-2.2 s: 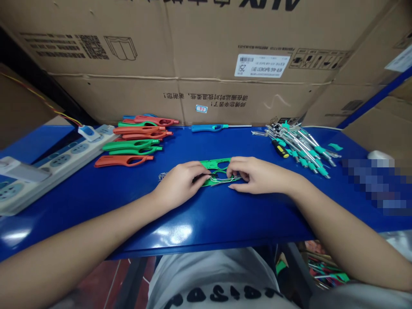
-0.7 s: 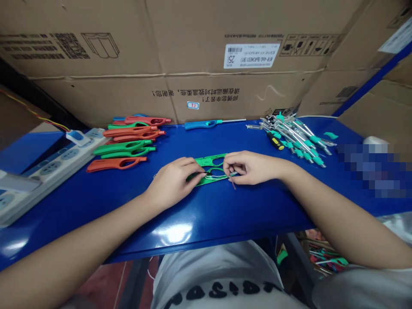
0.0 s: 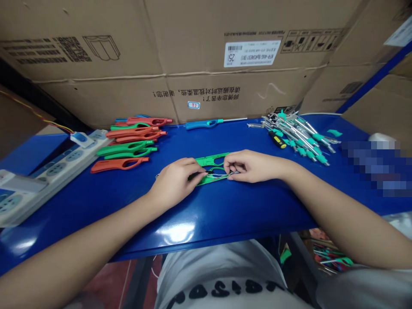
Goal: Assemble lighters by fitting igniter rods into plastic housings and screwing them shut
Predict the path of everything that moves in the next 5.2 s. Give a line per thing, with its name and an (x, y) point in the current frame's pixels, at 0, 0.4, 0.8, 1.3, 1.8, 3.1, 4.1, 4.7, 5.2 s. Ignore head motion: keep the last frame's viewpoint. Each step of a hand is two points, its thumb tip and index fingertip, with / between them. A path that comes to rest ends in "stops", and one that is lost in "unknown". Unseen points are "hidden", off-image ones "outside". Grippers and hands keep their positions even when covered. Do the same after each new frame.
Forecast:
left hand: (205, 174)/(206, 176) (206, 173)/(207, 173) (205, 172)/(206, 174) (206, 172)/(207, 174) (204, 175)/(202, 175) (208, 184)/(212, 170) (206, 184)/(220, 178) stops
right hand: (232, 178)/(229, 176) (230, 179)/(230, 176) (227, 180)/(231, 176) (225, 177)/(231, 174) (226, 178)/(231, 174) (224, 170)/(230, 170) (227, 174)/(230, 173) stops

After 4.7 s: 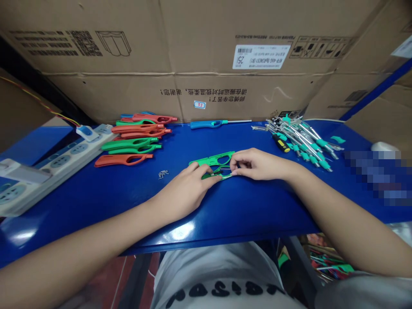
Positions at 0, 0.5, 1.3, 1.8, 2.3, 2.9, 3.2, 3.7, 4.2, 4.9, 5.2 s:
right hand: (232, 174)/(234, 174) (231, 176)/(234, 174) (233, 174)/(234, 175) (230, 174)/(234, 172) (229, 174)/(234, 172) (230, 172)/(232, 172) (232, 177)/(235, 174) (224, 169)/(224, 172) (260, 138)/(255, 128) (284, 138)/(281, 133) (284, 130)/(284, 130)

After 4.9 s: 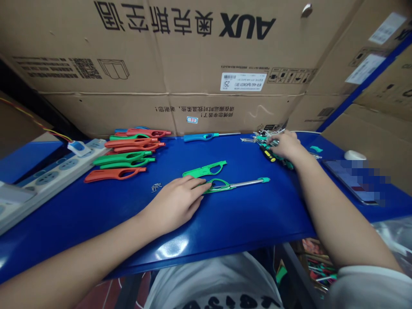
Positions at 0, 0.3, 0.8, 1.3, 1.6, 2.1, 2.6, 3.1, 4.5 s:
small teal plastic trigger: hidden hidden (238, 162) (239, 162) (239, 162) (236, 164) (221, 180) (217, 185) (213, 187)
left hand: (201, 196)/(212, 187) (203, 197)/(213, 189) (205, 195)/(214, 189) (205, 194)/(215, 191) (204, 195)/(213, 192) (205, 195)/(211, 190) (208, 193)/(211, 192) (209, 192)/(210, 193) (207, 197)/(206, 188)
right hand: (270, 148)/(267, 145) (270, 142)/(269, 142) (238, 154)/(246, 159) (265, 152)/(261, 149) (250, 157)/(241, 154) (243, 165)/(242, 166) (231, 180)/(230, 183) (227, 185)/(226, 187) (222, 186)/(224, 192)

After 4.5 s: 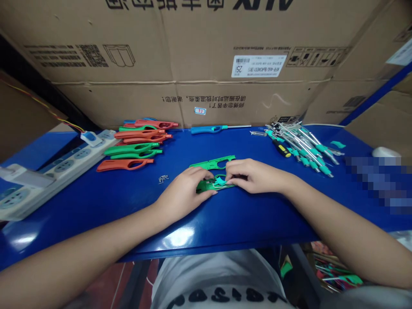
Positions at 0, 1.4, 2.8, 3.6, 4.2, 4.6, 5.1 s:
green lighter housing half with igniter rod: (216, 185) (217, 184) (217, 183) (218, 182) (218, 181) (218, 181) (224, 180)
left hand: (214, 191)/(213, 182) (214, 191)/(218, 176) (212, 182)/(216, 177) (212, 189)/(219, 187) stops
right hand: (230, 181)/(231, 187) (225, 186)/(222, 173) (233, 181)/(225, 175) (231, 179)/(236, 180) (232, 178)/(230, 179) (227, 180)/(230, 180) (271, 141)/(262, 133)

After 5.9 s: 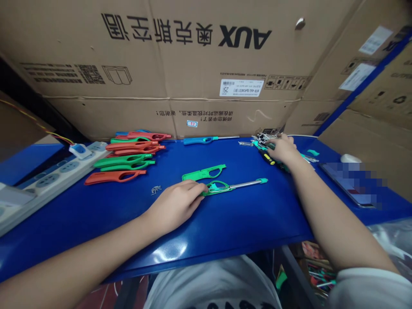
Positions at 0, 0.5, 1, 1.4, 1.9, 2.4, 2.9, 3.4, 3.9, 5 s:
small silver lighter component: hidden hidden (246, 144) (244, 144) (238, 153) (206, 178) (205, 182) (202, 178) stops
left hand: (202, 196)/(207, 195) (202, 197)/(208, 195) (202, 196)/(208, 194) (204, 198)/(209, 196) (207, 200)/(212, 192) (209, 189)/(210, 171) (204, 190)/(204, 194) (202, 186)/(203, 180) stops
right hand: (267, 150)/(266, 144) (272, 147)/(268, 143) (265, 147)/(261, 145) (248, 150)/(242, 144) (240, 156)/(237, 154) (207, 186)/(205, 179) (214, 196)/(213, 193) (212, 180)/(215, 178) (213, 180)/(215, 184) (213, 178)/(210, 179)

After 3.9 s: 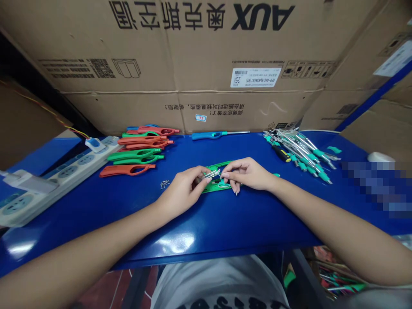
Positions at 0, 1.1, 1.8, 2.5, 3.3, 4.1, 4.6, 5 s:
right hand: (222, 177)/(224, 180) (222, 174)/(219, 175) (222, 175)/(224, 179) (222, 178)/(221, 175) (222, 178)/(221, 173) (226, 175)/(224, 170) (223, 177)/(221, 176) (223, 176)/(225, 177)

